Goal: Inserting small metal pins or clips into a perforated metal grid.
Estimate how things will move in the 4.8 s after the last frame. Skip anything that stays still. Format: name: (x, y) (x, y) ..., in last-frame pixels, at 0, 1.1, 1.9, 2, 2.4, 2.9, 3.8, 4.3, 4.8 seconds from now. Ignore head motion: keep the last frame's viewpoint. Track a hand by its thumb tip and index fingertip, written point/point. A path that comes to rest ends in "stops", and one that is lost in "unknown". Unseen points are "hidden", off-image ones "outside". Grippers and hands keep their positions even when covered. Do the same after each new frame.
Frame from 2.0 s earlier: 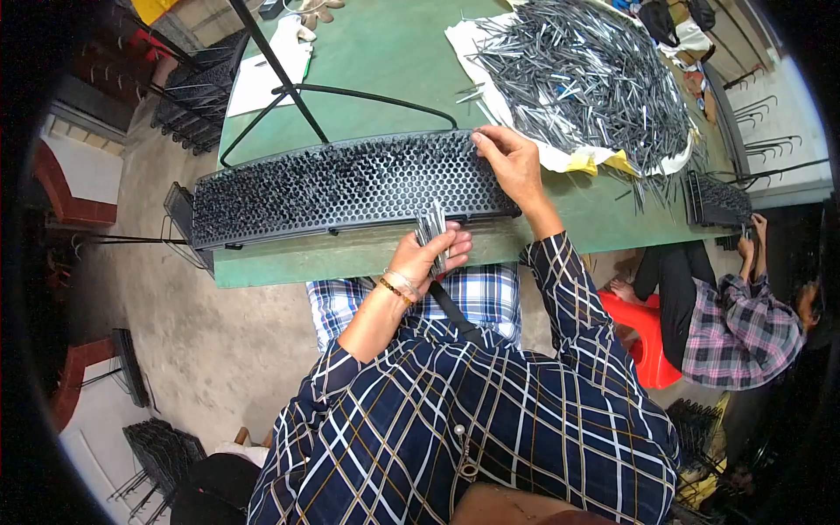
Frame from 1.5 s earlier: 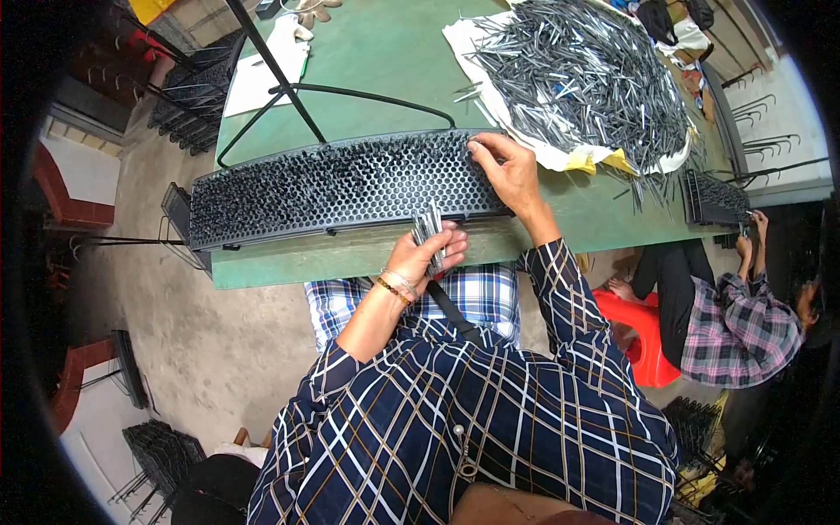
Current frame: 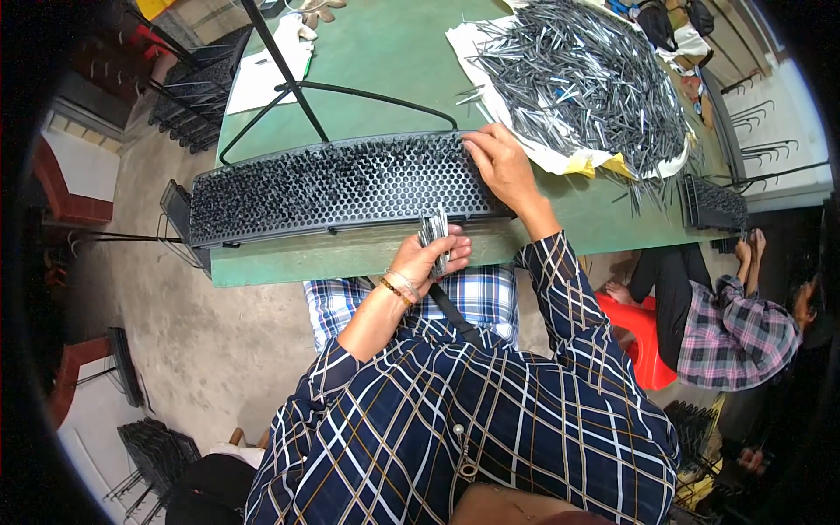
right hand: (469, 150)/(468, 140) (469, 154)/(470, 148) (478, 148)/(480, 144) (480, 144)/(482, 141) (458, 173)/(461, 173) (460, 152)/(467, 152) stops

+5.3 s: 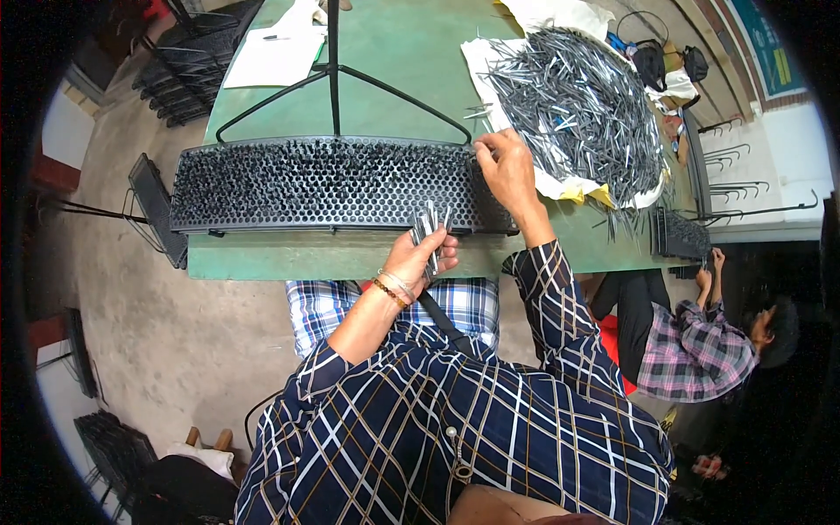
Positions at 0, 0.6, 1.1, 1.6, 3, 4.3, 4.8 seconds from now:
single thin metal pin: hidden hidden hidden hidden hidden (455, 238) (479, 208)
left hand: (443, 229)/(448, 234) (442, 232)/(447, 237) (444, 231)/(450, 233) (444, 232)/(450, 235) (448, 242)/(448, 237) stops
right hand: (479, 146)/(482, 144) (477, 162)/(479, 159) (467, 171)/(475, 173) (475, 162)/(481, 163) (471, 175)/(475, 173) (475, 239)/(477, 223) (489, 198)/(485, 192)

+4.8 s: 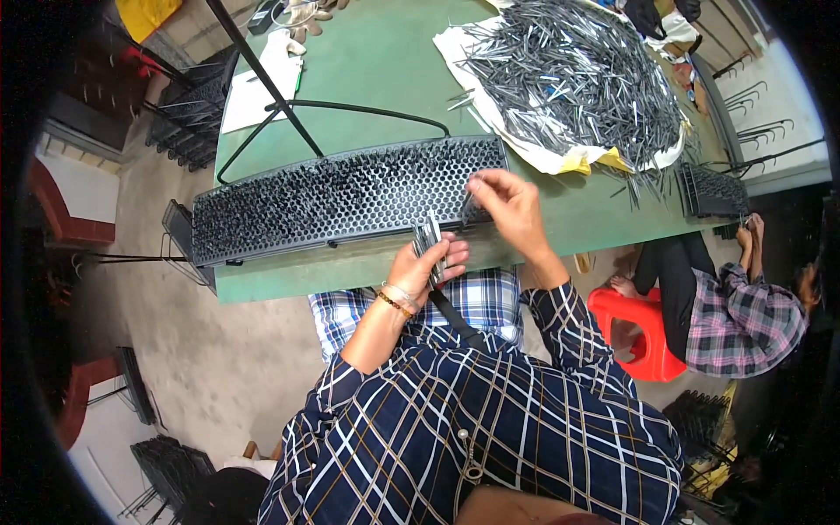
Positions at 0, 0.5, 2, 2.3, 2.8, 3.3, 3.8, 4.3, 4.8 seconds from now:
single thin metal pin: hidden hidden hidden hidden (442, 224) (472, 180) hidden hidden hidden
right hand: (475, 186)/(472, 180) (470, 148)/(469, 140) (467, 157)/(464, 143) (465, 167)/(463, 155) (445, 217)/(445, 220) (481, 164)/(480, 161) (474, 157)/(475, 147) (473, 159)/(475, 154) (428, 223)/(430, 224)

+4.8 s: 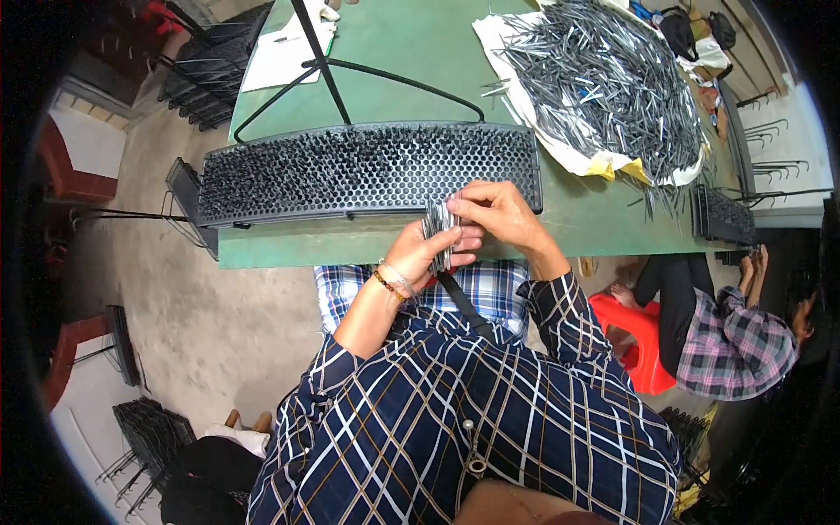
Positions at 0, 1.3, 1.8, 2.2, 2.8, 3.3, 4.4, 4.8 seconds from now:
bundle of thin metal pins: (441, 232) (417, 229) (422, 235) stops
single thin metal pin: (450, 214) (445, 169) hidden hidden hidden hidden hidden hidden
left hand: (458, 228)/(468, 222) (432, 217)/(444, 213) (437, 223)/(449, 217) (439, 224)/(453, 218) (441, 225)/(453, 218) (443, 226)/(455, 219) (439, 214)/(451, 213) (442, 218)/(455, 217)
right hand: (454, 207)/(455, 208) (445, 157)/(447, 156) (432, 145)/(435, 131) (433, 148)/(434, 136) (432, 151)/(428, 135) (434, 154)/(425, 142) (460, 144)/(461, 137) (458, 139)/(462, 133)

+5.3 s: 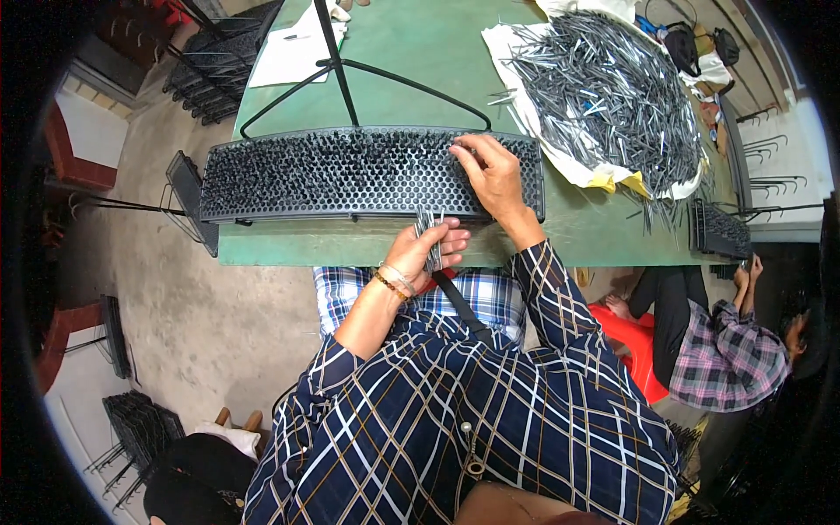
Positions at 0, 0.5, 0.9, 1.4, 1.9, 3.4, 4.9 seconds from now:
right hand: (459, 149)/(460, 140) (449, 160)/(452, 148) (451, 160)/(455, 149) (458, 156)/(463, 149) (459, 155)/(465, 150) (465, 153)/(464, 144) (447, 200)/(447, 198)

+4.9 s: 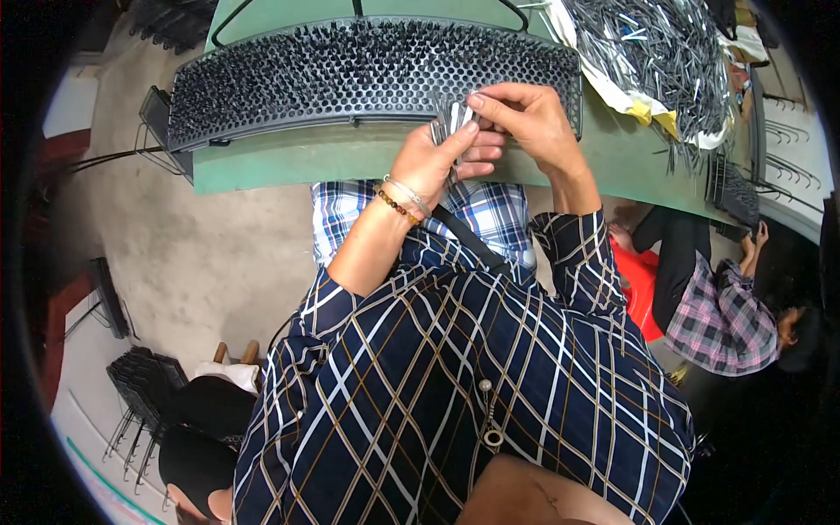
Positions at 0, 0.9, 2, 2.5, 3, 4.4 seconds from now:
bundle of thin metal pins: (450, 131) (428, 141) (431, 143) (434, 146) (437, 138) (438, 137)
left hand: (474, 123)/(487, 124) (450, 126)/(463, 128) (454, 131)/(466, 130) (453, 134)/(467, 132) (457, 131)/(470, 129) (456, 122)/(469, 127)
right hand: (476, 102)/(473, 99) (456, 38)/(457, 27) (439, 53)/(445, 45) (444, 51)/(450, 42) (444, 55)/(448, 46) (474, 39)/(474, 29)

